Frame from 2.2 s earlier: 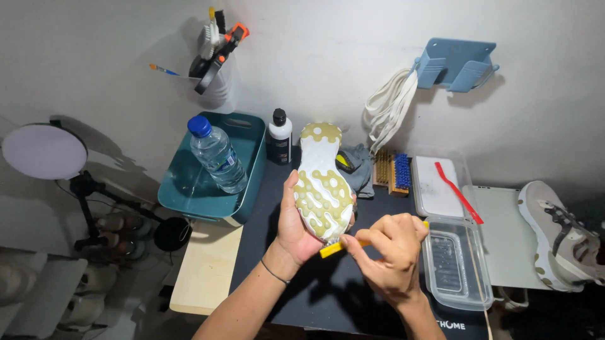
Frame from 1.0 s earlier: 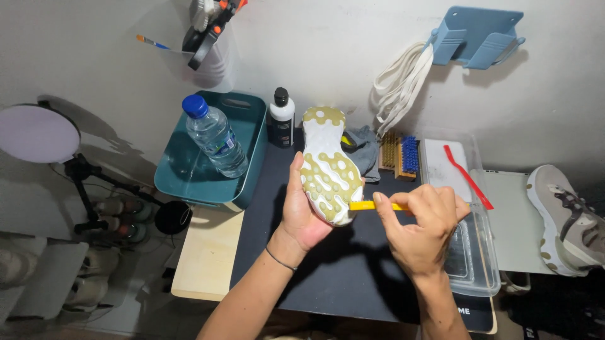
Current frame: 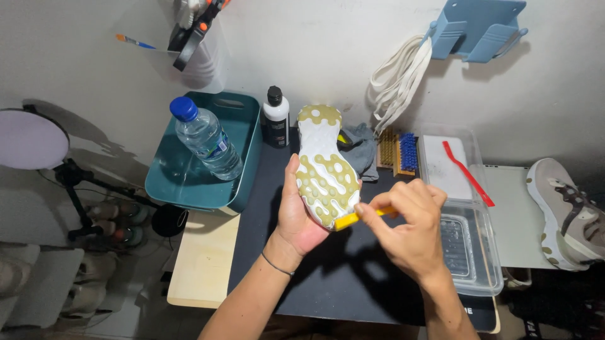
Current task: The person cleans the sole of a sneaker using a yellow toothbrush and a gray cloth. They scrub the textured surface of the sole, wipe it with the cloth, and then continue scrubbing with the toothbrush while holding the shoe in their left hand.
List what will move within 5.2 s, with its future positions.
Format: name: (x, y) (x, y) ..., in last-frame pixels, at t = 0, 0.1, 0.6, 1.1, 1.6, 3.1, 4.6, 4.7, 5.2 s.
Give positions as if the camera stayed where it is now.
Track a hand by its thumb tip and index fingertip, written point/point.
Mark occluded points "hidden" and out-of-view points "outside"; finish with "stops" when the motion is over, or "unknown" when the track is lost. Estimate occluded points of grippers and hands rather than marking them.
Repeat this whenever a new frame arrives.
yellow toothbrush: (389, 209) (396, 205) (392, 205) (375, 206) (373, 195) (385, 214) (357, 190) (366, 183) (370, 186)
left hand: (297, 147)/(330, 153) (297, 148)/(330, 154) (304, 148)/(335, 153) (300, 150)/(341, 156) (302, 155)/(341, 160) (297, 156)/(333, 156) (300, 163)/(345, 163) stops
right hand: (355, 204)/(372, 214) (363, 199)/(379, 209) (361, 197)/(377, 210) (337, 205)/(359, 214) (336, 197)/(357, 205) (349, 209)/(365, 222) (323, 207)/(339, 201) (333, 196)/(348, 192) (333, 199)/(350, 194)

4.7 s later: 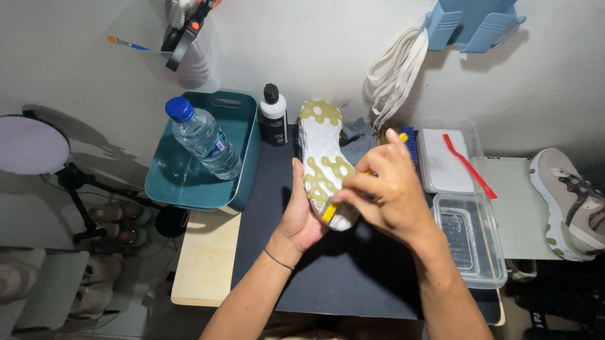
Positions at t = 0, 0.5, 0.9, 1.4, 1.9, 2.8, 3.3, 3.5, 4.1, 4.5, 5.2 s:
yellow toothbrush: (365, 178) (368, 182) (375, 184) (380, 194) (379, 208) (400, 220) (395, 230) (403, 228) (387, 228) (392, 214) (393, 211)
right hand: (332, 193)/(347, 188) (332, 195)/(349, 190) (341, 192)/(357, 189) (344, 202)/(360, 199) (342, 209)/(356, 213) (364, 207)/(377, 222) (362, 208)/(378, 225) (371, 209)/(385, 225) (348, 225)/(357, 232) (360, 207)/(367, 218) (364, 204)/(375, 216)

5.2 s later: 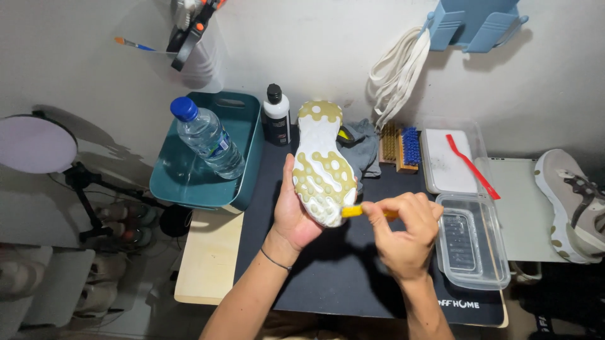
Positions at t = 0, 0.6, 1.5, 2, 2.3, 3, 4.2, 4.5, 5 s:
yellow toothbrush: (393, 210) (387, 207) (386, 215) (374, 205) (373, 178) (376, 178) (382, 181) (374, 191) (376, 195)
right hand: (365, 203)/(376, 214) (353, 203)/(367, 213) (346, 213)/(361, 222) (336, 199)/(354, 209) (334, 186)/(352, 187) (340, 185)/(356, 184) (345, 183)/(362, 190) (338, 196)/(354, 202) (337, 199)/(355, 204)

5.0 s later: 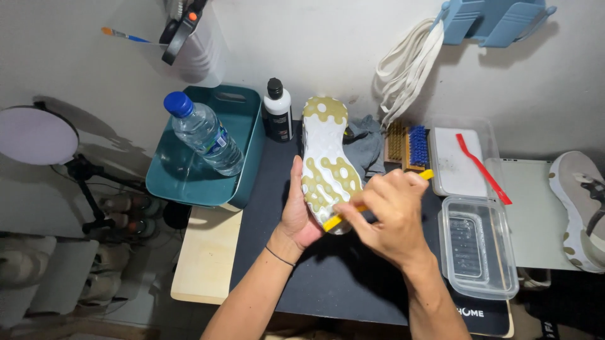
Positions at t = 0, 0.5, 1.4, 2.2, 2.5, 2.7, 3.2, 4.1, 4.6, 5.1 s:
sneaker with white and olive sole: (328, 163) (329, 164) (326, 165) (328, 163) (325, 160) (324, 159) (318, 152) stops
yellow toothbrush: (378, 200) (376, 201) (380, 207) (385, 230) (392, 227) (407, 215) (410, 188) (391, 198) (389, 194) (399, 181)
left hand: (298, 156)/(338, 155) (297, 158)/(339, 156) (298, 158)/(337, 157) (304, 158)/(339, 161) (289, 156)/(343, 156) (299, 145)/(334, 155) (291, 132)/(328, 142) (291, 129)/(326, 141) stops
right hand: (337, 203)/(356, 209) (334, 204)/(354, 210) (337, 202)/(359, 211) (353, 225)/(360, 225) (364, 222)/(365, 218) (373, 213)/(373, 211) (371, 189)/(377, 189) (351, 203)/(359, 205) (351, 198)/(357, 199) (359, 182)/(365, 183)

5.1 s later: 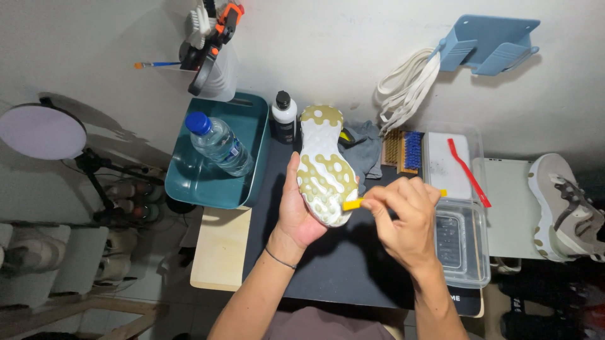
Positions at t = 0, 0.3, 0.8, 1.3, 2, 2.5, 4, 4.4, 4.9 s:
yellow toothbrush: (395, 199) (389, 206) (394, 203) (395, 202) (397, 188) (380, 180) (398, 211) (405, 202) (405, 188)
left hand: (299, 146)/(330, 151) (299, 147)/(331, 152) (299, 145)/(332, 150) (303, 146)/(334, 152) (307, 145)/(335, 151) (307, 148)/(344, 151) (305, 145)/(337, 151) stops
right hand: (361, 198)/(366, 198) (357, 211)/(362, 210) (360, 206)/(365, 206) (360, 203)/(365, 203) (361, 189)/(367, 189) (344, 190)/(354, 187) (362, 218)/(369, 217) (376, 200)/(379, 200) (373, 189)/(377, 189)

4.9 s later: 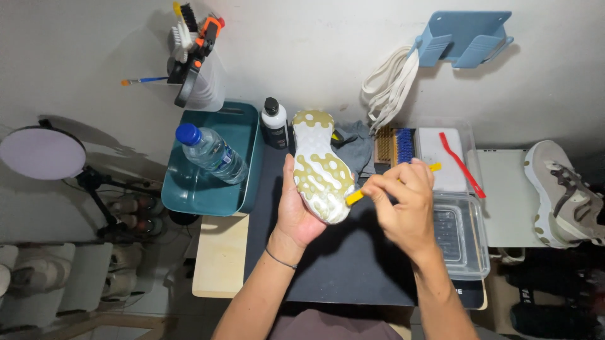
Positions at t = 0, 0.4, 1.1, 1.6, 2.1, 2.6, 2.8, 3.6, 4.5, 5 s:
yellow toothbrush: (393, 183) (391, 180) (357, 193) (358, 191) (361, 187) (352, 181) (350, 180) (349, 185) (389, 176) (399, 183)
left hand: (291, 146)/(326, 150) (293, 149)/(326, 152) (296, 148)/(332, 153) (292, 155)/(336, 152) (295, 149)/(336, 155) (294, 151)/(336, 154) (297, 152)/(337, 155) (296, 154)/(336, 157) (295, 147)/(329, 150) (296, 145)/(331, 150)
right hand: (362, 186)/(367, 186) (349, 195)/(358, 192) (327, 209)/(335, 204) (330, 205)/(336, 203) (325, 203)/(334, 198) (319, 199)/(325, 192) (317, 200)/(325, 194) (318, 202)/(325, 197) (352, 185)/(362, 182) (361, 190)/(370, 189)

